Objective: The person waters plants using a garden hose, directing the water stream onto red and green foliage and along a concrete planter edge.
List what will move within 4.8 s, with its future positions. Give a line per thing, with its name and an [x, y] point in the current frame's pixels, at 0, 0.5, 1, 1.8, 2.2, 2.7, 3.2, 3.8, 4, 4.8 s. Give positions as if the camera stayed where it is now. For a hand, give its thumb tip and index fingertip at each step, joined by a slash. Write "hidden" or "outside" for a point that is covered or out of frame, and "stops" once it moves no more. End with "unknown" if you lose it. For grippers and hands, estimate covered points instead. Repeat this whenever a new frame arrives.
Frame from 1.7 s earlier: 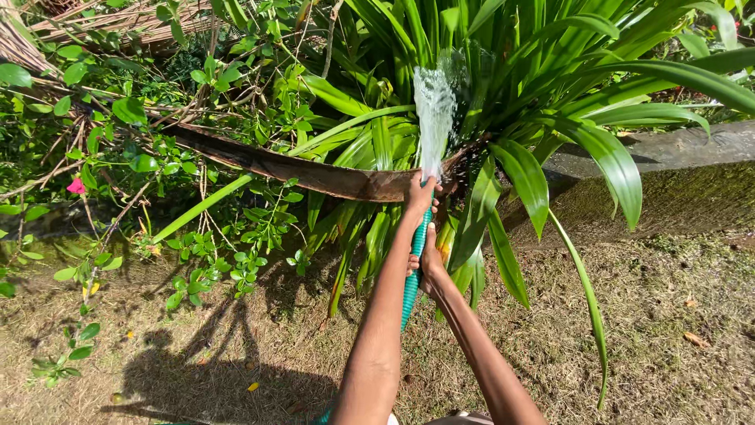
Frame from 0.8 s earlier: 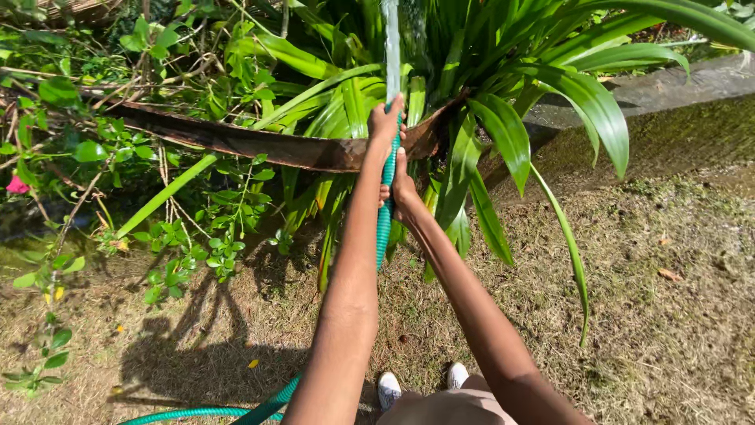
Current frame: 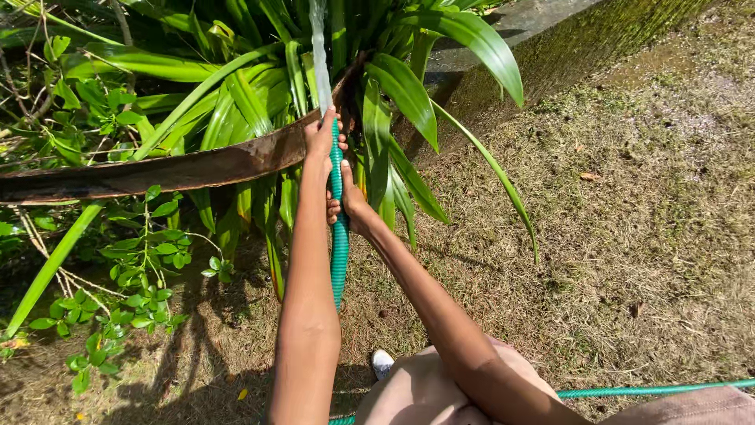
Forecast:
green ribbed garden hose: [339, 257] [360, 231] [349, 202] [345, 222] [347, 194] [343, 223] [340, 218] [341, 220] [343, 226] [361, 258]
left hand: [333, 106]/[339, 117] [351, 90]/[353, 105] [346, 73]/[342, 87] [338, 86]/[340, 105] [346, 67]/[348, 88] [337, 107]/[340, 126] [337, 125]/[340, 142] [336, 132]/[341, 148] [337, 132]/[341, 149] [360, 129]/[365, 146]
right hand: [347, 160]/[335, 196] [364, 147]/[353, 180] [352, 144]/[337, 152] [347, 151]/[334, 154] [351, 134]/[336, 135] [350, 185]/[333, 188] [344, 193]/[326, 208] [346, 196]/[327, 210] [346, 196]/[333, 219] [365, 193]/[357, 219]

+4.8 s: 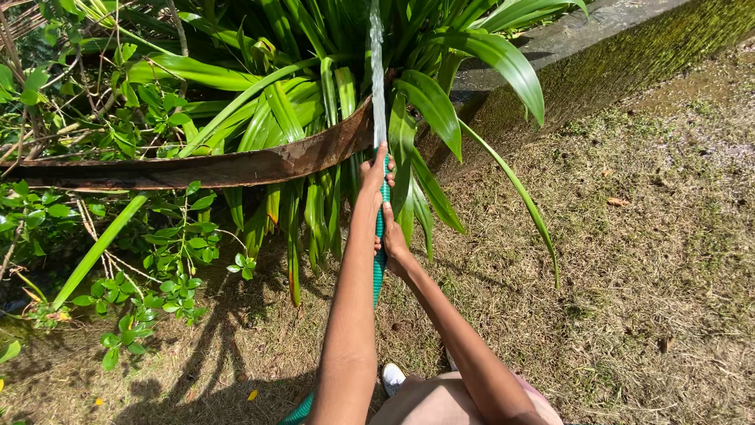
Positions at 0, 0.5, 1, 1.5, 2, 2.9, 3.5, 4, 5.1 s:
green ribbed garden hose: [379, 269] [376, 271] [380, 268] [384, 262] [413, 255] [490, 240] [575, 200] [637, 123] [554, 104]
left hand: [387, 143]/[390, 160] [386, 148]/[389, 164] [391, 151]/[393, 166] [397, 150]/[398, 167] [428, 151]/[429, 168] [486, 259]/[475, 286] [584, 213]/[568, 236] [651, 132]/[656, 161] [544, 33]/[546, 52]
right hand: [388, 206]/[377, 231] [386, 208]/[375, 233] [390, 208]/[375, 231] [394, 208]/[381, 229] [423, 210]/[403, 223] [531, 143]/[513, 168] [577, 88]/[566, 116] [610, 30]/[599, 58] outside

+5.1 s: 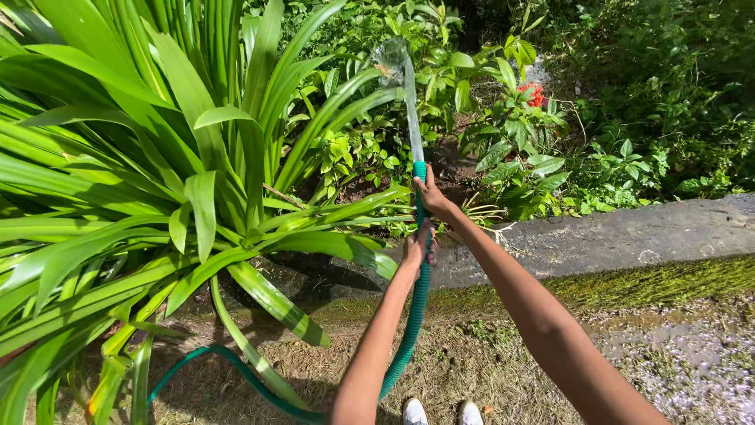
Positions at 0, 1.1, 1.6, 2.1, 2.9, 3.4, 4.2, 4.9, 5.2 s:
green ribbed garden hose: [416, 309] [389, 319] [394, 312] [401, 306] [401, 308] [402, 314] [404, 313] [404, 317] [411, 318]
left hand: [428, 222]/[433, 238] [374, 253]/[386, 271] [384, 248]/[395, 264] [393, 239]/[403, 256] [398, 235]/[405, 254] [400, 240]/[408, 260] [400, 242]/[410, 262] [400, 240]/[408, 261] [406, 245]/[415, 267]
right hand: [410, 169]/[417, 152] [354, 205]/[366, 185] [365, 197]/[379, 177] [377, 187]/[391, 168] [383, 182]/[398, 164] [387, 189]/[404, 170] stops

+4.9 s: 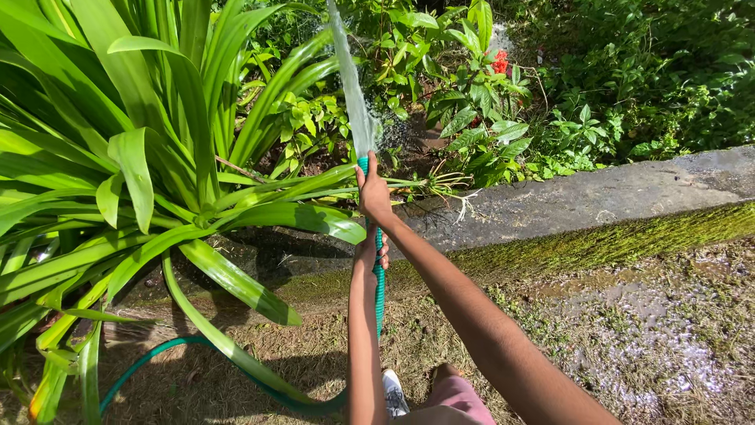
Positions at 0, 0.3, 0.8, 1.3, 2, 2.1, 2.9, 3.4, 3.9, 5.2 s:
green ribbed garden hose: [380, 295] [386, 296] [411, 307] [409, 313] [411, 309] [412, 307] [421, 307] [427, 307] [424, 304] [423, 287]
left hand: [373, 219]/[382, 240] [379, 224]/[389, 245] [399, 247]/[411, 266] [393, 257]/[405, 274] unknown
right hand: [358, 169]/[373, 151] [362, 172]/[377, 152] [377, 192]/[390, 170] [368, 200]/[379, 177] [372, 199]/[384, 177] [373, 198]/[385, 177] [381, 204]/[395, 180] [398, 206]/[407, 179] [399, 209]/[409, 186] [396, 191]/[408, 166]

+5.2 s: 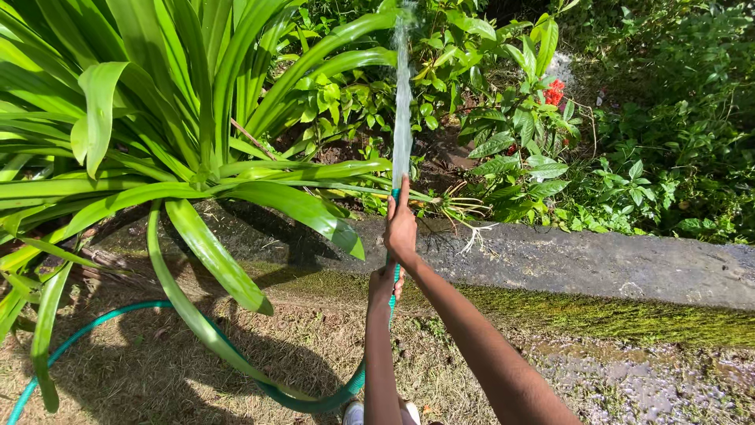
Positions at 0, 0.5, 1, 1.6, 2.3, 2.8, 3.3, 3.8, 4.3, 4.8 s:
green ribbed garden hose: [392, 305] [394, 302] [378, 293] [359, 265] [337, 272] [330, 274] [327, 272] [331, 270] [350, 269] [345, 275]
left hand: [395, 256]/[401, 276] [394, 255]/[399, 274] [376, 239]/[383, 259] [362, 191]/[371, 214] [348, 176]/[354, 199] [342, 180]/[347, 207] [339, 181]/[344, 209] [346, 183]/[351, 208] [370, 191]/[374, 221] [356, 194]/[373, 219]
right hand: [391, 198]/[411, 175] [387, 195]/[406, 172] [367, 179]/[386, 154] [352, 130]/[372, 103] [356, 150]/[353, 142] [357, 150]/[342, 153] [353, 151]/[341, 161] [359, 151]/[346, 160] [387, 134]/[389, 124] [390, 133]/[376, 138]

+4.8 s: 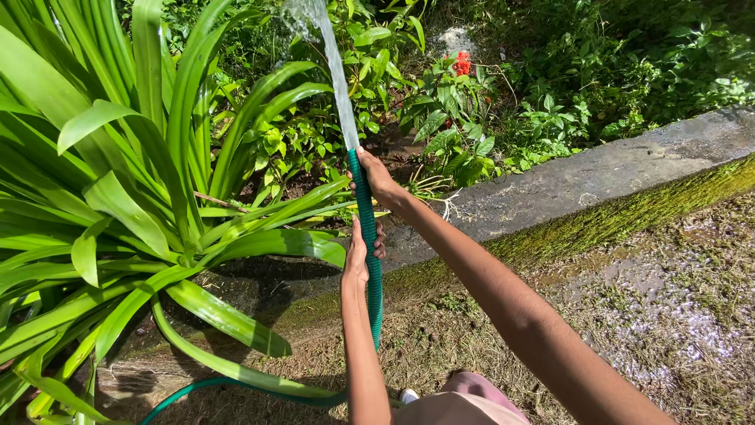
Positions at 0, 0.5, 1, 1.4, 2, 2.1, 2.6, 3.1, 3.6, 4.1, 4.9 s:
green ribbed garden hose: [375, 293] [380, 299] [389, 304] [404, 309] [428, 325] [430, 327] [430, 327] [434, 334] [422, 326] [388, 319] [425, 313]
left hand: [354, 217]/[378, 232] [364, 227]/[384, 238] [377, 233]/[397, 250] [397, 241]/[413, 262] [430, 264]/[443, 289] [433, 266]/[445, 291] [434, 263]/[445, 291] [438, 272]/[449, 301] [422, 263]/[436, 289] [370, 252]/[391, 270] [420, 258]/[434, 282]
right hand: [361, 151]/[349, 160] [378, 155]/[360, 177] [398, 163]/[373, 184] [413, 178]/[398, 177] [455, 212]/[444, 213] [459, 215]/[448, 217] [460, 214]/[448, 216] [466, 226]/[453, 226] [446, 210]/[432, 213] [376, 192]/[366, 199] [439, 202]/[426, 209]

